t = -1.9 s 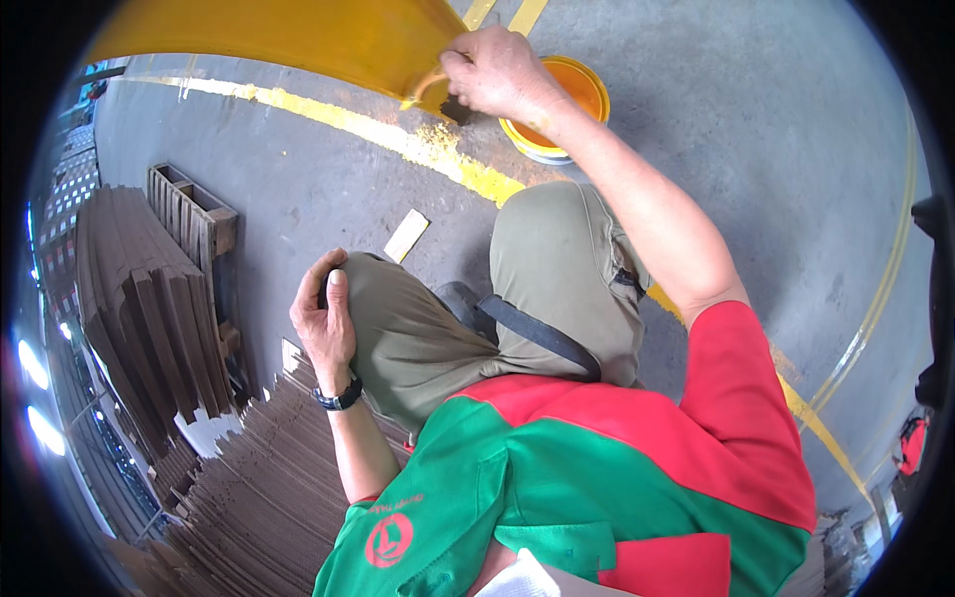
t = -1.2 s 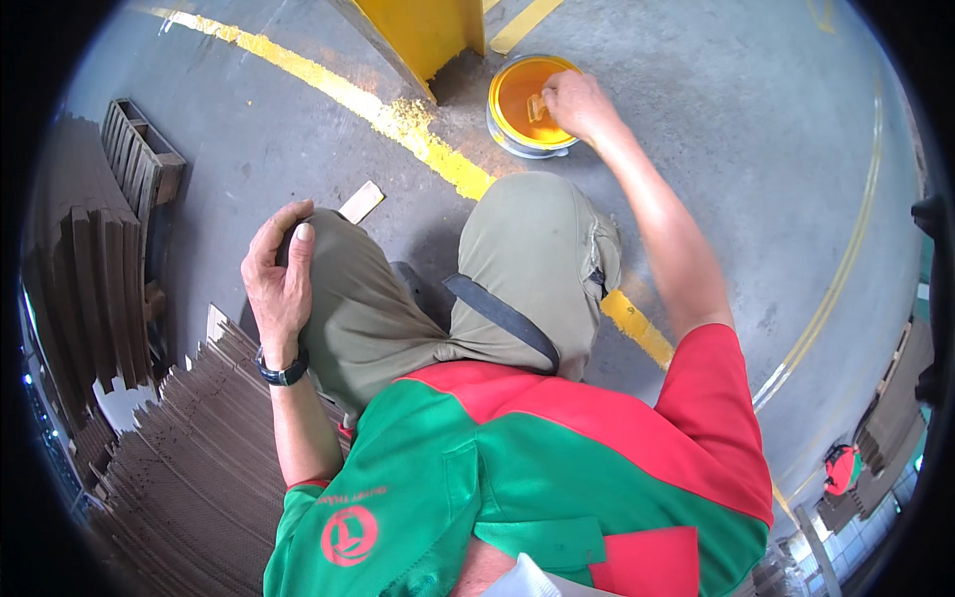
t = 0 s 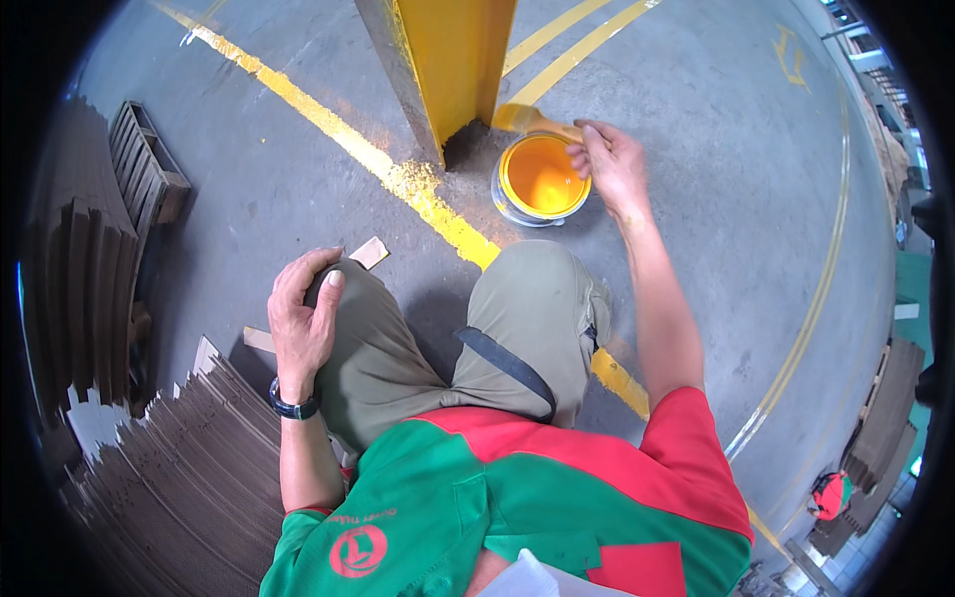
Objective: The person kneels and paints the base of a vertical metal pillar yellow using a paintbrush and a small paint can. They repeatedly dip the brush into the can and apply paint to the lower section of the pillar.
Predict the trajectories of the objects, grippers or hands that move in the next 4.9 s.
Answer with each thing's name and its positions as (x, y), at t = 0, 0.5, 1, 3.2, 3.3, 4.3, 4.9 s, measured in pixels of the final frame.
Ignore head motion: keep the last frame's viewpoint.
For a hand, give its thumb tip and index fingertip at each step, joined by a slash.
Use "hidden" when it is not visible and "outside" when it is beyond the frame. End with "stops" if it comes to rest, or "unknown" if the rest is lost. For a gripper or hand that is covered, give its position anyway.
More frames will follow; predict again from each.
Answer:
wooden-handled paintbrush: (540, 124) (557, 36) (527, 80) hidden hidden hidden hidden
right hand: (586, 128)/(574, 127) (608, 70)/(594, 61) (566, 85)/(552, 86) unknown

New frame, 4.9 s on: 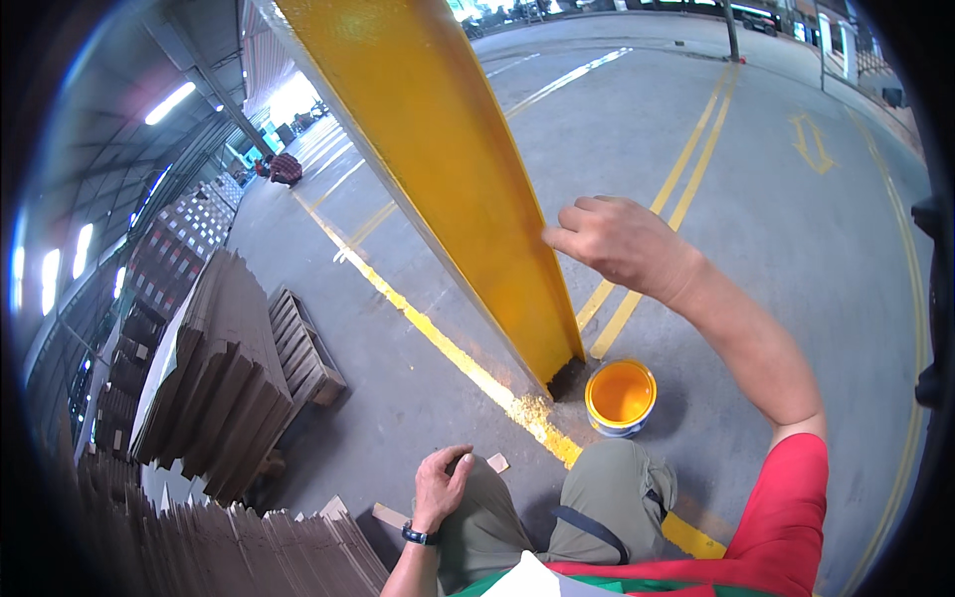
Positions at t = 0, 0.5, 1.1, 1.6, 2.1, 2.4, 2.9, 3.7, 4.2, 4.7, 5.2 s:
wooden-handled paintbrush: hidden hidden (436, 132) (463, 190) (519, 279) (541, 316) (566, 359) (626, 359) (625, 362) (648, 364) (660, 322)
left hand: (469, 458)/(469, 448) (467, 458)/(466, 448) (463, 460)/(462, 452) (463, 462)/(462, 453) (465, 462)/(462, 454) (460, 463)/(459, 454) (468, 460)/(465, 451) (511, 472)/(499, 469) (481, 481)/(483, 491) (493, 481)/(486, 472) (466, 516)/(471, 528)
right hand: (574, 239)/(558, 232) outside (488, 94)/(461, 94) (528, 193)/(517, 180) (485, 39)/(471, 28) (527, 239)/(518, 230) (590, 358)/(583, 345) (621, 328)/(634, 330) (632, 331)/(645, 333) (679, 331)/(679, 344) (705, 249)/(697, 280)

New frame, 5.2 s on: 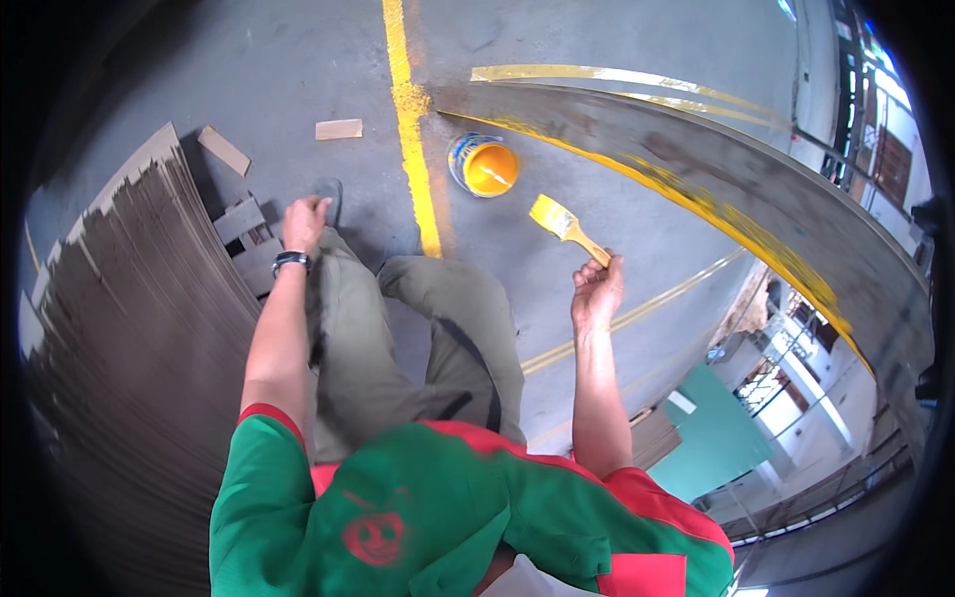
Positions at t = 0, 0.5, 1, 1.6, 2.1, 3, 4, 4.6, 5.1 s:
wooden-handled paintbrush: (570, 230) (663, 204) (632, 214) (615, 272) (642, 250) (628, 214) (576, 191) (477, 166) (489, 166)
left hand: (327, 199)/(322, 207) (398, 361)/(387, 349) (489, 379)/(476, 368) (622, 354)/(605, 343) (700, 299)/(693, 294) (704, 265)/(695, 262) (679, 298)/(672, 296) (566, 244)/(554, 237) (538, 239)/(523, 234)
right hand: (622, 257)/(603, 249) (703, 222)/(689, 221) (678, 207)/(659, 204) (648, 249)/(628, 242) (669, 224)/(648, 220) (653, 191)/(637, 191) (594, 187)/(584, 175) (476, 166)/(470, 158) (494, 163)/(485, 156)

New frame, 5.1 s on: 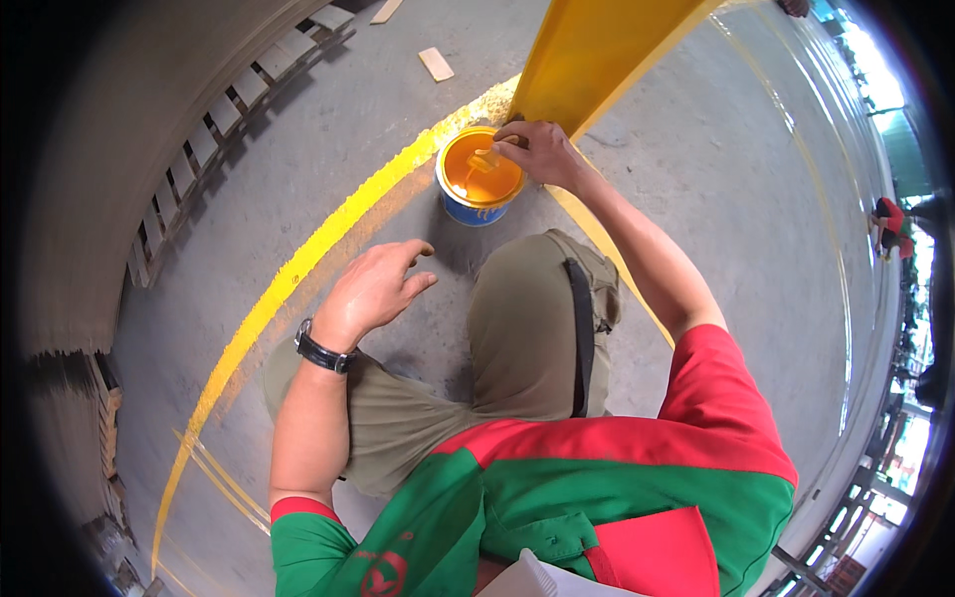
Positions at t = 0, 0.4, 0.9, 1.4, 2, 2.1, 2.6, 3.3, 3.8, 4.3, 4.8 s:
wooden-handled paintbrush: (489, 154) (493, 159) (498, 148) (513, 141) (538, 112) (595, 62) hidden outside hidden hidden hidden
left hand: (430, 277)/(423, 251) (452, 273)/(444, 243) (440, 260)/(432, 233) (439, 246)/(430, 227) (443, 257)/(441, 236) (448, 258)/(444, 237) (459, 239)/(455, 215) (454, 239)/(449, 214) (456, 235)/(454, 210) stops
right hand: (497, 150)/(498, 141) (503, 165)/(499, 155) (504, 170)/(500, 157) (522, 145)/(522, 139) (599, 125)/(582, 127) (643, 82)/(634, 73) unknown

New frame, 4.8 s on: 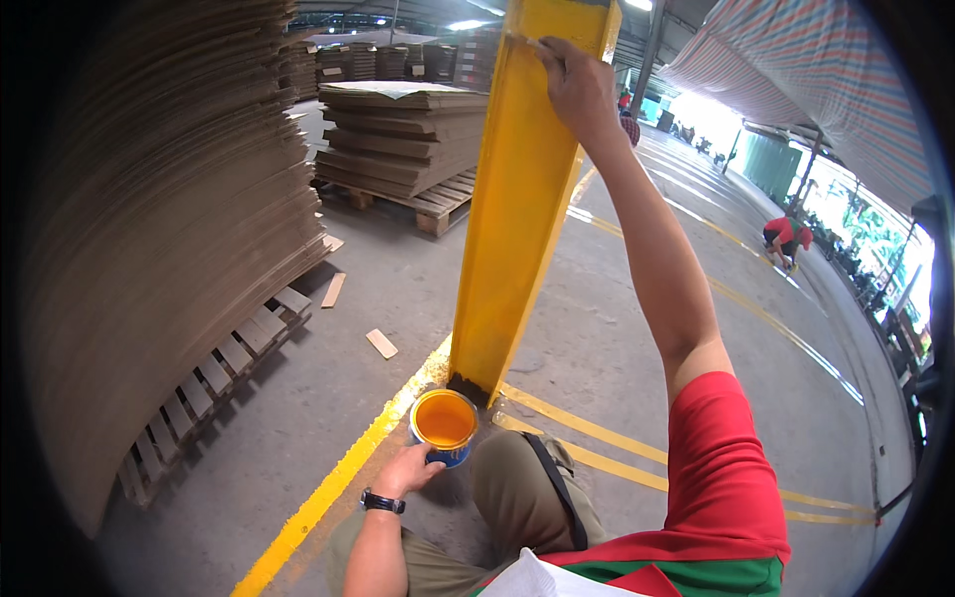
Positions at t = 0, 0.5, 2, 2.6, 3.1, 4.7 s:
wooden-handled paintbrush: (533, 45) (534, 35) (553, 10) (555, 11) (549, 16) (549, 19)
right hand: (541, 50)/(545, 40) (550, 36)/(556, 30) (575, 8)/(579, 5) (573, 10)/(578, 5) (562, 14)/(568, 7) (562, 36)/(561, 24)

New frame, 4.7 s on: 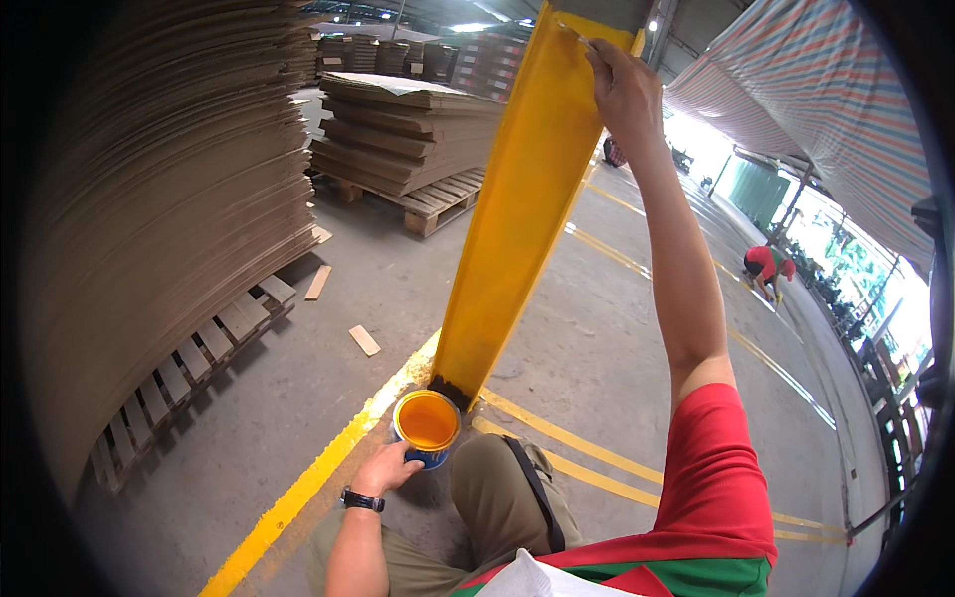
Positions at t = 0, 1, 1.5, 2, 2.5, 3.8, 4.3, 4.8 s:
wooden-handled paintbrush: (577, 39) (564, 32) (569, 34) (558, 47) (561, 84) (542, 108) (597, 71) (561, 113)
right hand: (587, 57)/(588, 46) (573, 51)/(577, 38) (575, 59)/(576, 43) (568, 77)/(557, 57) (570, 112)/(572, 97) (557, 140)/(551, 117) (595, 111)/(595, 101) (569, 128)/(565, 109)

